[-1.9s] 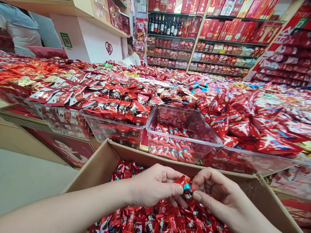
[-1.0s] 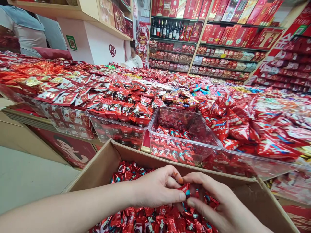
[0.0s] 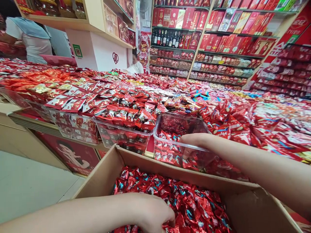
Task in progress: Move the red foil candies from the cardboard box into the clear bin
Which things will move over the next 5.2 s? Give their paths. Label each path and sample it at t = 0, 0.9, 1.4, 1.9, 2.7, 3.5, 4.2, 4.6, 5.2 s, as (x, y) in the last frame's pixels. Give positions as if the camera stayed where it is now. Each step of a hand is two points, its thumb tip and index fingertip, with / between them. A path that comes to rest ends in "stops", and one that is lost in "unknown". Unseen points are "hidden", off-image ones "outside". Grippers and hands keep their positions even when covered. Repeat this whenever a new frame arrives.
red foil candy with teal patch: hidden hidden (187, 202) (194, 196) hidden hidden hidden hidden hidden
left hand: outside/(176, 229) (164, 199)/(172, 196) (191, 213)/(189, 193) (179, 225)/(188, 206) outside/(178, 227) outside/(173, 221) (158, 227)/(162, 210) (157, 221)/(163, 208) (181, 231)/(179, 207)
right hand: (179, 163)/(188, 157) (196, 208)/(189, 197) (189, 197)/(185, 195) (200, 193)/(195, 192) (177, 159)/(175, 152) (183, 152)/(189, 154) (180, 146)/(188, 148) (198, 195)/(204, 203) (181, 208)/(185, 209)

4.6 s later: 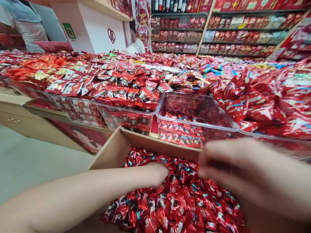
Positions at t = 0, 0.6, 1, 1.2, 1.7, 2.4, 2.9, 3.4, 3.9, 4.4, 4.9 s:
red foil candy with white patch: hidden (181, 183) (187, 178) (185, 177) (211, 116) (172, 116) (170, 115) (171, 115) (171, 116) (171, 116) hidden
left hand: (161, 191)/(168, 181) (183, 198)/(182, 180) (195, 193)/(186, 177) (195, 192)/(186, 175) (181, 211)/(181, 189) (168, 199)/(167, 196) (165, 203)/(166, 197) (167, 205)/(166, 195) (163, 203)/(165, 194) (162, 201)/(164, 194) (160, 201)/(163, 193)
right hand: (200, 169)/(207, 177) (183, 181)/(187, 181) (190, 173)/(189, 175) (190, 182)/(194, 182) (201, 110)/(208, 109) (166, 113)/(168, 114) (168, 116)/(173, 116) (170, 115)/(174, 114) (174, 122)/(177, 118) (176, 118)/(176, 117) (169, 118)/(170, 115)

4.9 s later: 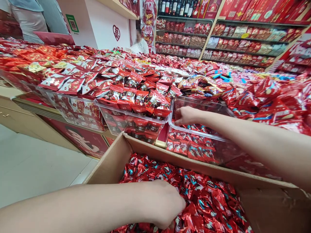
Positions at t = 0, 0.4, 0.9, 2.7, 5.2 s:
red foil candy: hidden hidden (208, 188) (209, 186) (196, 153)
left hand: (170, 226)/(171, 214) (171, 226)/(172, 212) (224, 205)/(214, 183) (201, 189)/(207, 188) (207, 175)/(191, 140)
right hand: (176, 124)/(178, 120) (177, 126)/(180, 123) (176, 111)/(178, 109) unknown

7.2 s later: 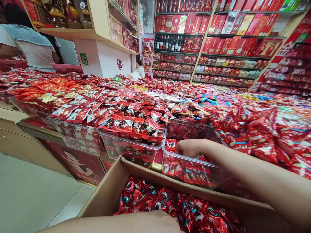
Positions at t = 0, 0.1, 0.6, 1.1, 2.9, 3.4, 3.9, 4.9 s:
right hand: (184, 166)/(181, 162) (186, 170)/(185, 162) (180, 160)/(178, 159) (180, 169)/(181, 166) (177, 158)/(183, 159) (180, 159)/(184, 159) (180, 157)/(184, 157) (183, 146)/(183, 144)

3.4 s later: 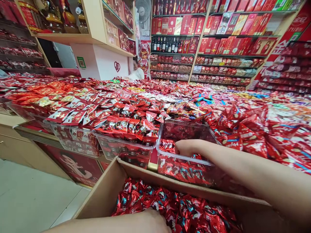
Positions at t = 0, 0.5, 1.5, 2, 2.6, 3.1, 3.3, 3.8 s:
right hand: (176, 159)/(180, 159) (176, 156)/(180, 157) (179, 145)/(180, 143) (179, 149)/(180, 145) (177, 151)/(177, 144) (175, 147)/(176, 144) (174, 149)/(175, 146) (173, 145)/(174, 142)

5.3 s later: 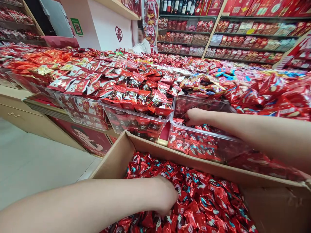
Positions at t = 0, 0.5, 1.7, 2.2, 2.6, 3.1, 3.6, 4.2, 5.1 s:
red foil candy with teal patch: hidden hidden hidden hidden hidden (184, 183) (199, 194) (202, 181) (201, 184)
left hand: (172, 218)/(170, 202) (172, 217)/(171, 201) (169, 213)/(168, 200) (164, 202)/(167, 199) unknown
right hand: (187, 125)/(190, 123) (187, 118)/(191, 116) (182, 121)/(186, 118) (205, 100)/(207, 102) (197, 221)/(182, 205) (194, 193)/(194, 191) (200, 177)/(198, 176) (213, 190)/(213, 192) (206, 182)/(211, 186)

